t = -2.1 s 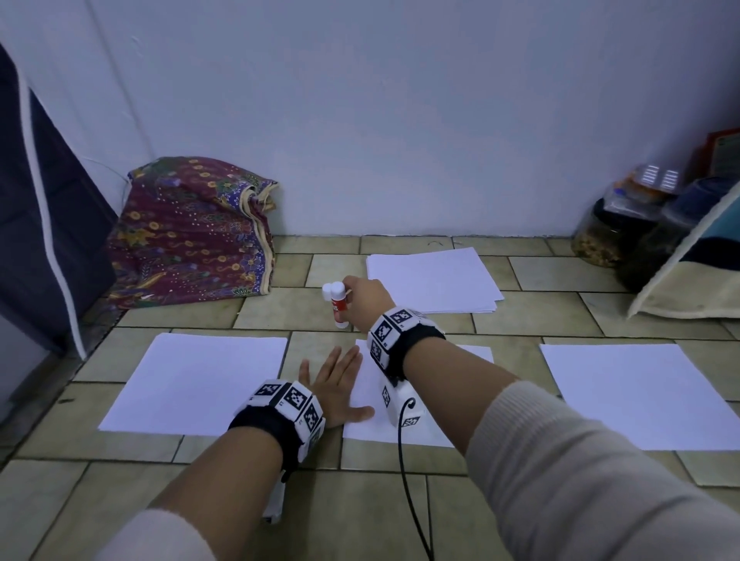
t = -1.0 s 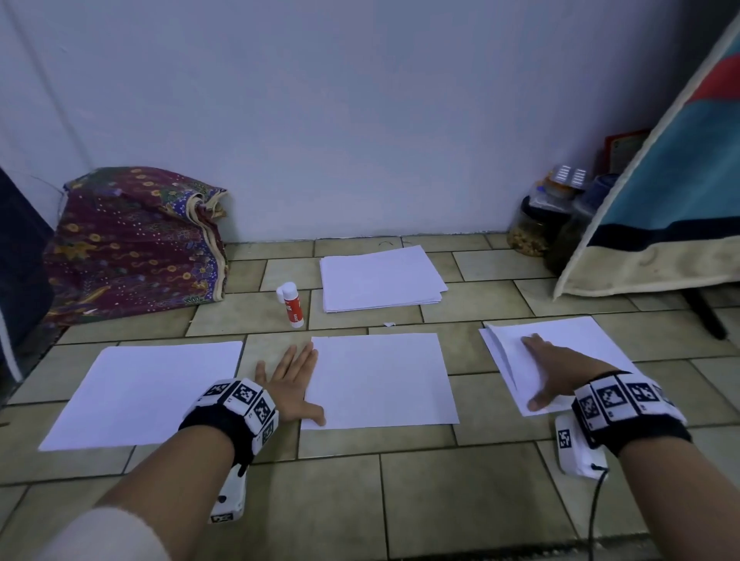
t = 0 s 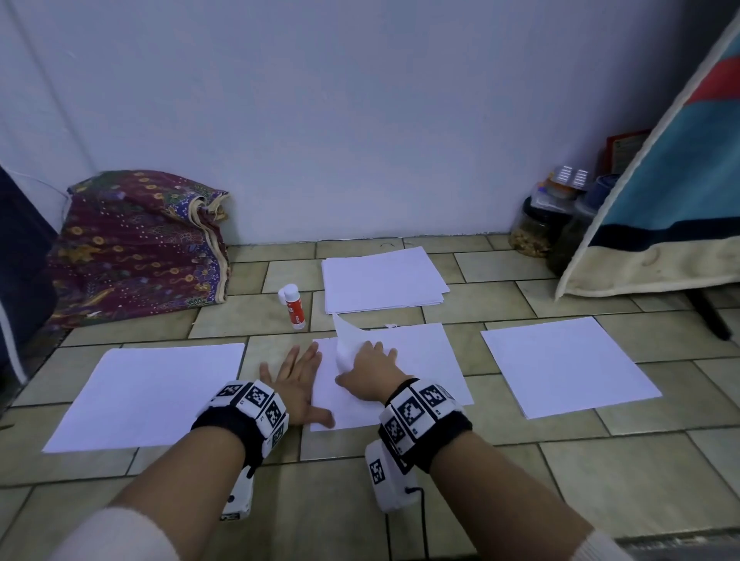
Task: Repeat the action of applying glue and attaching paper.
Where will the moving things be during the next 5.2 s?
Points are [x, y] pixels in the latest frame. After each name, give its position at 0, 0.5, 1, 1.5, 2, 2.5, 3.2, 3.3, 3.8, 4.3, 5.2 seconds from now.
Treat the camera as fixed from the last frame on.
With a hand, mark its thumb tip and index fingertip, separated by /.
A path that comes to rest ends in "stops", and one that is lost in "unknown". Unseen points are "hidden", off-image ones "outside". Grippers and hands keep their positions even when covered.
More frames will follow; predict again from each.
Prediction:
white paper sheet: [401, 365] [396, 371] [396, 373] [395, 373] [394, 373] stops
left hand: [333, 422]/[316, 352] [331, 423]/[317, 353] [331, 424]/[317, 352] [332, 424]/[318, 351] [330, 423]/[318, 351] [330, 424]/[317, 352] [331, 424]/[317, 350] [331, 423]/[315, 349] [332, 424]/[310, 350] [322, 442]/[308, 346] [328, 420]/[316, 347]
right hand: [340, 375]/[369, 345] [336, 376]/[361, 343] [336, 378]/[362, 344] [333, 380]/[359, 345] [333, 383]/[358, 348] [330, 382]/[356, 349] [324, 389]/[348, 341] [323, 392]/[345, 348] [326, 400]/[340, 366] [325, 376]/[344, 364] [345, 393]/[343, 356]

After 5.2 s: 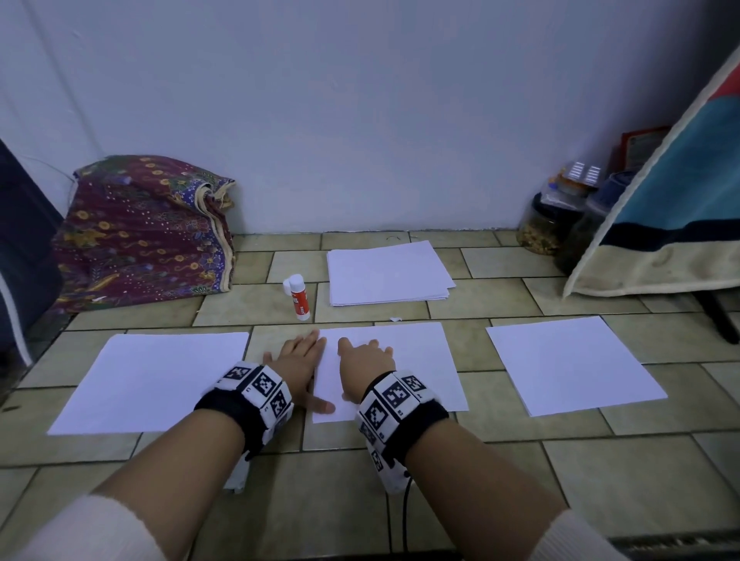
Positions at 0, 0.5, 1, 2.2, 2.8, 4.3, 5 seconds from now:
white paper sheet: [393, 367] [385, 369] [384, 374] [395, 415] [401, 378] [389, 410] [398, 402]
left hand: [331, 411]/[320, 339] [330, 409]/[321, 335] [343, 382]/[317, 350] [351, 393]/[335, 340] [353, 411]/[337, 339] [358, 396]/[340, 339] [338, 391]/[342, 347]
right hand: [348, 385]/[347, 348] [358, 380]/[366, 335] [410, 372]/[423, 334] [389, 374]/[400, 335] [349, 396]/[341, 350] [359, 388]/[357, 340] [387, 368]/[377, 350]

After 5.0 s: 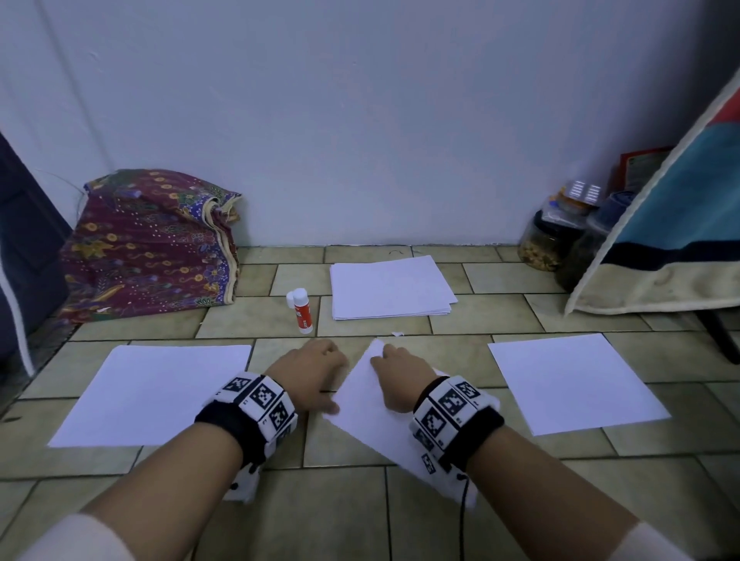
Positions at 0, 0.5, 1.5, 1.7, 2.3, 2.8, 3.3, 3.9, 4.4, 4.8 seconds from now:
white paper sheet: [400, 419] [388, 384] [388, 375] [400, 338] [386, 282] [383, 285] [392, 285] stops
left hand: [340, 406]/[344, 362] [331, 435]/[332, 349] [344, 426]/[327, 346] [347, 422]/[326, 345] [337, 434]/[323, 347] [335, 434]/[324, 348] [334, 434]/[323, 349] [336, 423]/[323, 357] [237, 411]/[200, 359] [226, 393]/[204, 354]
right hand: [389, 384]/[379, 365] [417, 388]/[403, 341] [438, 393]/[428, 373] [458, 338]/[441, 322] [437, 280]/[420, 271] [433, 292]/[425, 283] [411, 345]/[448, 303] [433, 427]/[474, 346] stops

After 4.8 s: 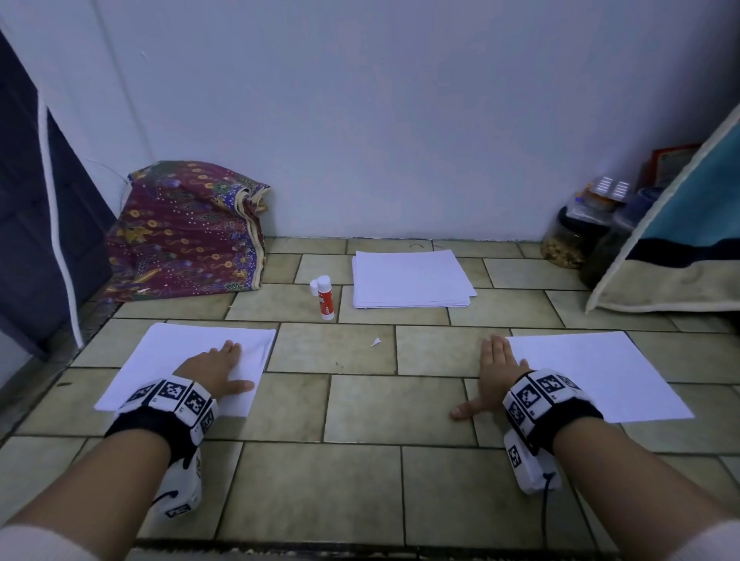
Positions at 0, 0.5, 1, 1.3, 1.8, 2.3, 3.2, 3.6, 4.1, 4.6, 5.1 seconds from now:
red and white glue stick: [326, 298] [326, 298] [326, 298] [326, 298] [326, 298] [370, 292] [396, 313] [404, 322] [403, 313] [422, 354] [456, 338]
white paper sheet: [190, 367] [204, 329] [350, 390] [351, 391] [357, 390] [357, 390] [358, 389] [360, 388] [360, 387] [363, 387] [372, 399]
left hand: [253, 371]/[233, 334] [256, 316]/[256, 315] [419, 402]/[385, 393] [366, 418]/[387, 364] [363, 419]/[365, 370] [365, 420]/[371, 359] [385, 411]/[381, 332] [384, 409]/[381, 333] [386, 409]/[385, 337] [386, 409]/[384, 335] [390, 387]/[397, 344]
right hand: [447, 414]/[492, 338] [447, 414]/[490, 337] [450, 413]/[491, 334] [429, 355]/[461, 335] [326, 301]/[333, 280] [369, 294]/[375, 291] [397, 317]/[399, 306] [401, 331]/[401, 314] [398, 318]/[405, 305] [420, 364]/[418, 349] [451, 328]/[453, 336]

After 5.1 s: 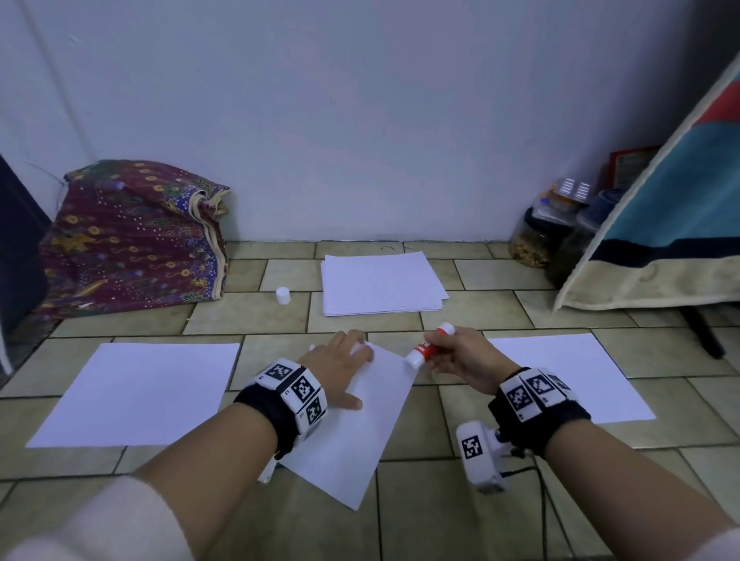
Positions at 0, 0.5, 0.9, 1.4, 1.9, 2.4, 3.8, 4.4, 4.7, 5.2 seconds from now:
red and white glue stick: [429, 346] [402, 314] [377, 323] [418, 375] [465, 340] [429, 321] [452, 338] [376, 322] [391, 341] [449, 399]
white paper sheet: [345, 414] [367, 400] [367, 402] [373, 404] [375, 408] [356, 396] [367, 419] [381, 416] [382, 415] [390, 419]
left hand: [363, 400]/[369, 352] [385, 393]/[365, 341] [384, 394]/[361, 339] [381, 400]/[361, 340] [378, 403]/[355, 354] [374, 389]/[376, 357] [385, 398]/[381, 356] [377, 405]/[362, 349] [378, 404]/[363, 347] [364, 386]/[364, 344]
right hand: [424, 335]/[426, 344] [398, 313]/[409, 304] [382, 328]/[376, 313] [418, 381]/[415, 367] [461, 338]/[470, 332] [424, 318]/[436, 313] [447, 332]/[455, 328] [379, 321]/[376, 314] [393, 347]/[389, 331] [448, 401]/[450, 394]

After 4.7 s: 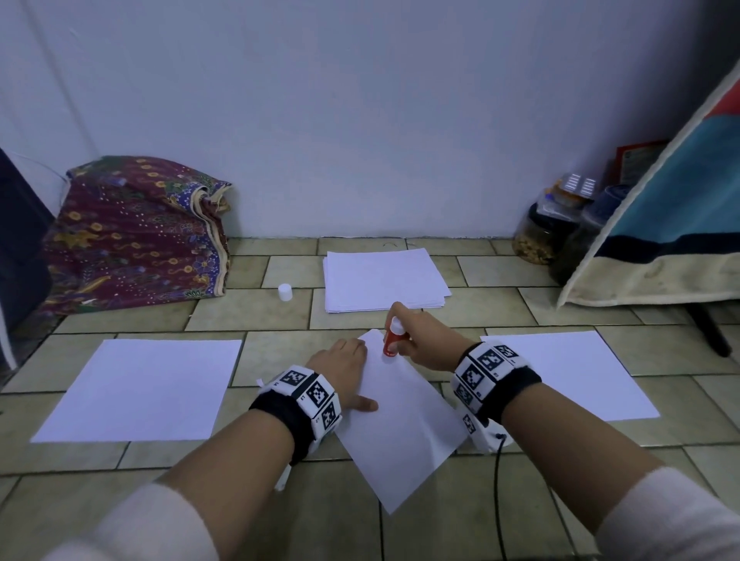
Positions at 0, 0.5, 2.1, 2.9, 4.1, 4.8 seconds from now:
red and white glue stick: [393, 338] [451, 396] [296, 304] stops
white paper sheet: [384, 413] [393, 417] [364, 402] stops
white paper sheet: [567, 374] [567, 374] [567, 374] [559, 374] [426, 377] [422, 384]
left hand: [380, 401]/[365, 344] [367, 383]/[366, 341] [358, 399]/[317, 366] [345, 410]/[318, 348] [356, 422]/[336, 350] [357, 421]/[334, 350]
right hand: [395, 344]/[391, 328] [451, 398]/[452, 391] [288, 301]/[310, 286] [517, 411]/[536, 341] [375, 379]/[393, 360] [370, 388]/[387, 363]

